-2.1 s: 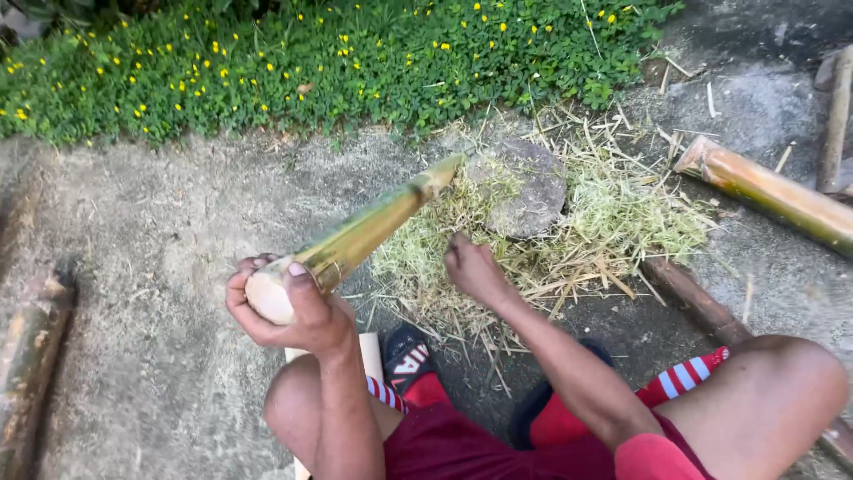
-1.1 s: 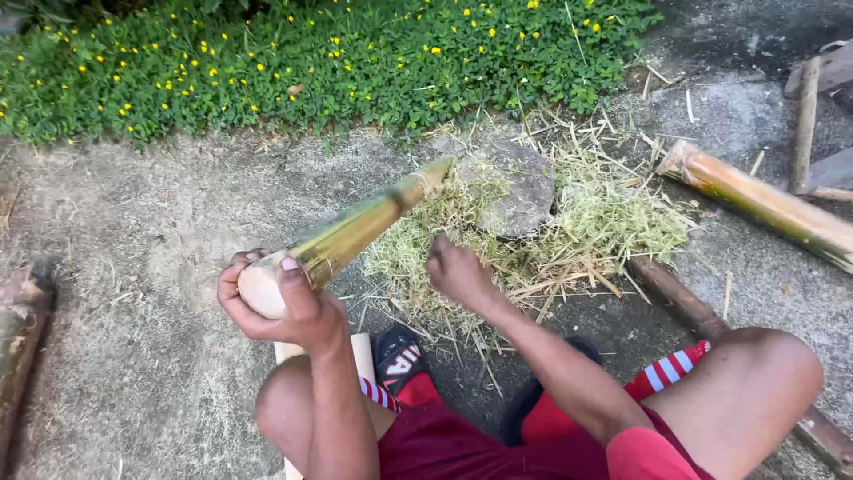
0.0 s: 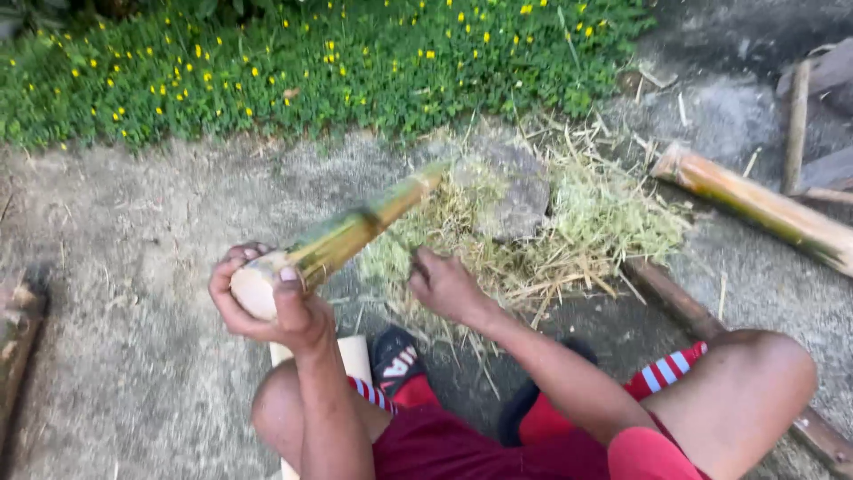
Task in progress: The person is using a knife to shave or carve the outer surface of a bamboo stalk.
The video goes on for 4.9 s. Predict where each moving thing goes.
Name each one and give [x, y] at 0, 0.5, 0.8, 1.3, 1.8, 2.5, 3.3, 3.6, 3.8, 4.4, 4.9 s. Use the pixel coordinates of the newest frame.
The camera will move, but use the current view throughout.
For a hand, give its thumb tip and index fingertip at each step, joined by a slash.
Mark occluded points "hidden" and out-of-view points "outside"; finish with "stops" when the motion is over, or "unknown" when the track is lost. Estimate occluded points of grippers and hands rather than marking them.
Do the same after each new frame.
green bamboo stalk: [339, 240] [348, 239] [349, 236] [349, 240] [351, 238] [355, 241] [361, 237] [360, 240] [361, 240] [351, 241] [347, 242]
long dark-bladed knife: [386, 232] [396, 226] [398, 226] [381, 239] [343, 249] [443, 207] [325, 252] [417, 223] [356, 241] [322, 254] [361, 247]
left hand: [281, 274]/[235, 265] [308, 278]/[257, 265] [303, 276]/[256, 262] [308, 281]/[260, 264] [313, 281]/[260, 263] [315, 284]/[261, 267] [331, 271]/[278, 266] [332, 269]/[279, 264] [334, 266]/[281, 260] [316, 271]/[259, 269] [304, 268]/[254, 268]
right hand: [421, 271]/[418, 271] [436, 267]/[429, 269] [429, 268]/[425, 268] [421, 276]/[420, 278] [408, 297]/[410, 294] [471, 251]/[468, 251] [398, 294]/[403, 286] [452, 262]/[453, 266] [419, 295]/[417, 291] [411, 288]/[410, 290] [410, 285]/[412, 290]

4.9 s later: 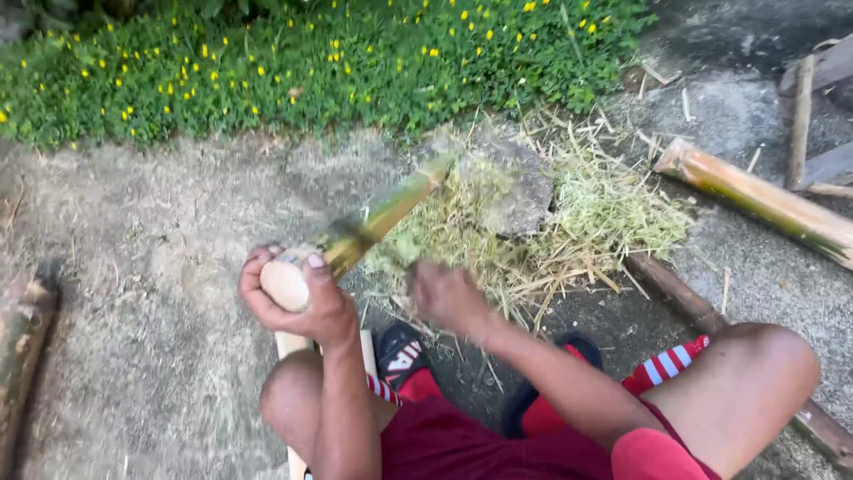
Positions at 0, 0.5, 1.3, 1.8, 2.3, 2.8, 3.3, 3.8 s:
green bamboo stalk: [355, 235] [360, 229] [358, 231] [344, 230] [346, 237] [348, 233] [342, 229] [335, 231]
long dark-bladed knife: [367, 243] [426, 208] [361, 230] [424, 210] [442, 208] [434, 212] [415, 211] [398, 227]
left hand: [314, 258]/[265, 258] [316, 255]/[269, 253] [310, 257]/[261, 257] [290, 255]/[242, 257] [290, 259]/[246, 259] [296, 254]/[247, 261] [282, 255]/[233, 262] [263, 249]/[224, 269]
right hand: [415, 279]/[416, 285] [457, 243]/[451, 246] [424, 270]/[421, 274] [445, 247]/[442, 252] [467, 242]/[461, 248] [466, 249]/[461, 256] [448, 253]/[447, 259] [426, 274]/[427, 279]

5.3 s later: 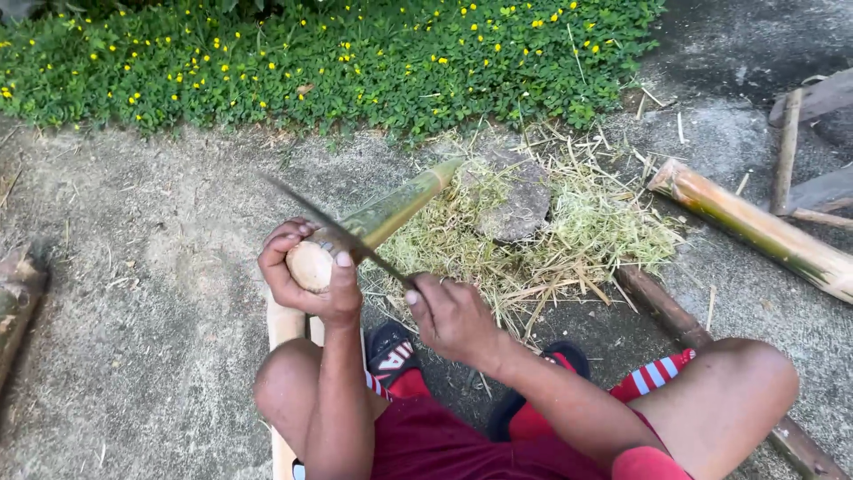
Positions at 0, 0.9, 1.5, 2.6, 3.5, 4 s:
long dark-bladed knife: [346, 236] [443, 203] [435, 210] [436, 211] [435, 210] [419, 216]
left hand: [343, 255]/[295, 241] [340, 255]/[296, 242] [342, 252]/[295, 241] [330, 252]/[283, 246] [320, 249]/[279, 244] [313, 245]/[271, 237]
right hand: [410, 290]/[414, 283] [463, 233]/[464, 245] [455, 243]/[453, 255] [462, 240]/[457, 255] [460, 239]/[457, 246] [441, 254]/[443, 256]

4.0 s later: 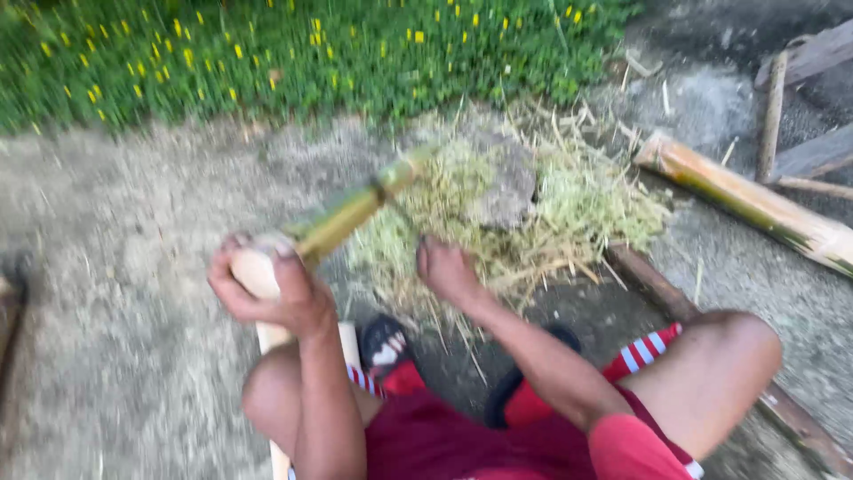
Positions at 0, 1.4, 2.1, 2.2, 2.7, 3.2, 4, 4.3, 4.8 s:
green bamboo stalk: [333, 224] [348, 226] [346, 228] [347, 227] [346, 223] [326, 249] [324, 253] [323, 258] [318, 243]
long dark-bladed knife: [397, 211] [331, 231] [397, 202] [365, 212] [399, 213] [324, 224] [327, 233] [392, 220] [344, 246]
left hand: [281, 254]/[236, 249] [311, 254]/[264, 251] [310, 252]/[266, 252] [319, 252]/[274, 251] [311, 246]/[265, 247] [280, 269]/[228, 275] [279, 275]/[228, 277] [275, 280]/[229, 282] [255, 273]/[214, 276]
right hand: [423, 248]/[425, 249] [390, 288]/[392, 278] [431, 244]/[431, 246] [413, 261]/[416, 256] [436, 241]/[434, 256] [365, 291]/[370, 290] [380, 284]/[380, 280] [421, 255]/[416, 258] [388, 281]/[394, 277]

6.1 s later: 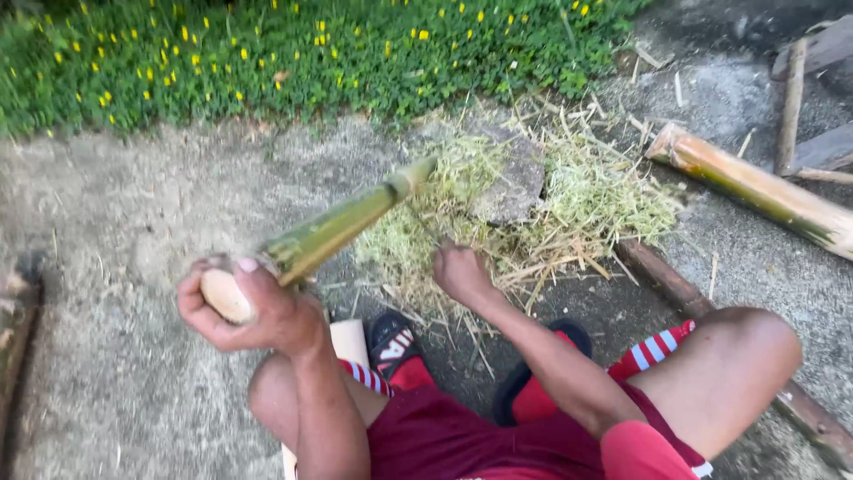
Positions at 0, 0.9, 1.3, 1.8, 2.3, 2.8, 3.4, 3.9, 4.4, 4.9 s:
green bamboo stalk: [320, 237] [318, 236] [319, 233] [316, 232] [311, 232] [321, 237] [308, 240] [340, 243] [344, 242] [338, 246]
long dark-bladed knife: [413, 213] [422, 212] [402, 217] [414, 208] [426, 217] [418, 218] [459, 213] [316, 242] [445, 227] [448, 228]
left hand: [242, 262]/[207, 272] [232, 263]/[199, 275] [227, 259]/[192, 271] [228, 260]/[193, 272] [224, 260]/[188, 277] [248, 267]/[209, 277] [227, 272]/[186, 269] [300, 275]/[253, 266] [311, 276]/[267, 270] [296, 286]/[249, 273]
right hand: [444, 252]/[441, 261] [441, 247]/[442, 247] [434, 258]/[428, 255] [440, 245]/[435, 246] [452, 256]/[448, 262] [441, 258]/[442, 259] [477, 265]/[476, 264] [389, 314]/[388, 290] [468, 266]/[461, 266] [468, 266]/[463, 256]

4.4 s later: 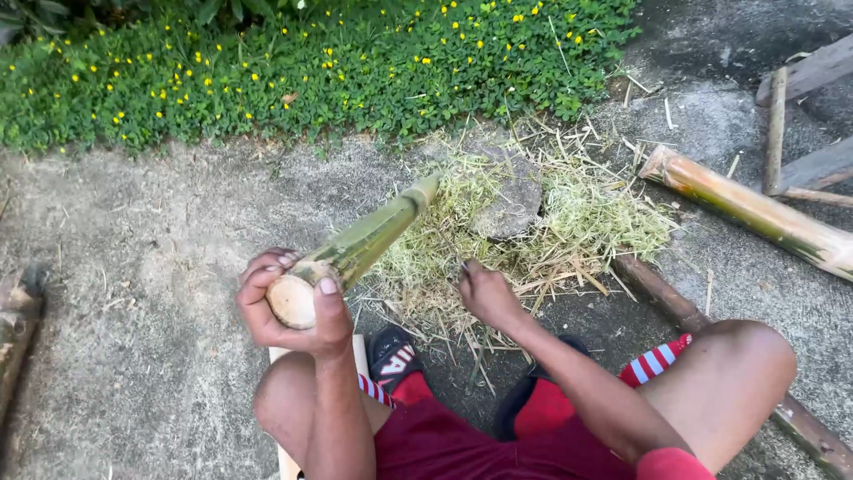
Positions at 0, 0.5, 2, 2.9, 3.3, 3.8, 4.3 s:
long dark-bladed knife: [446, 240] [449, 242] [440, 233] [398, 242] [366, 255] [382, 252] [358, 251]
left hand: [323, 279]/[281, 273] [309, 288]/[264, 276] [341, 290]/[295, 269] [321, 284]/[279, 271] [311, 284]/[266, 273] [302, 283]/[257, 271] [298, 288]/[255, 275]
right hand: [468, 278]/[461, 279] [469, 279]/[464, 269] [460, 278]/[461, 271] [437, 282]/[436, 280] [415, 308]/[411, 296] [426, 298]/[425, 294] [417, 304]/[415, 290]

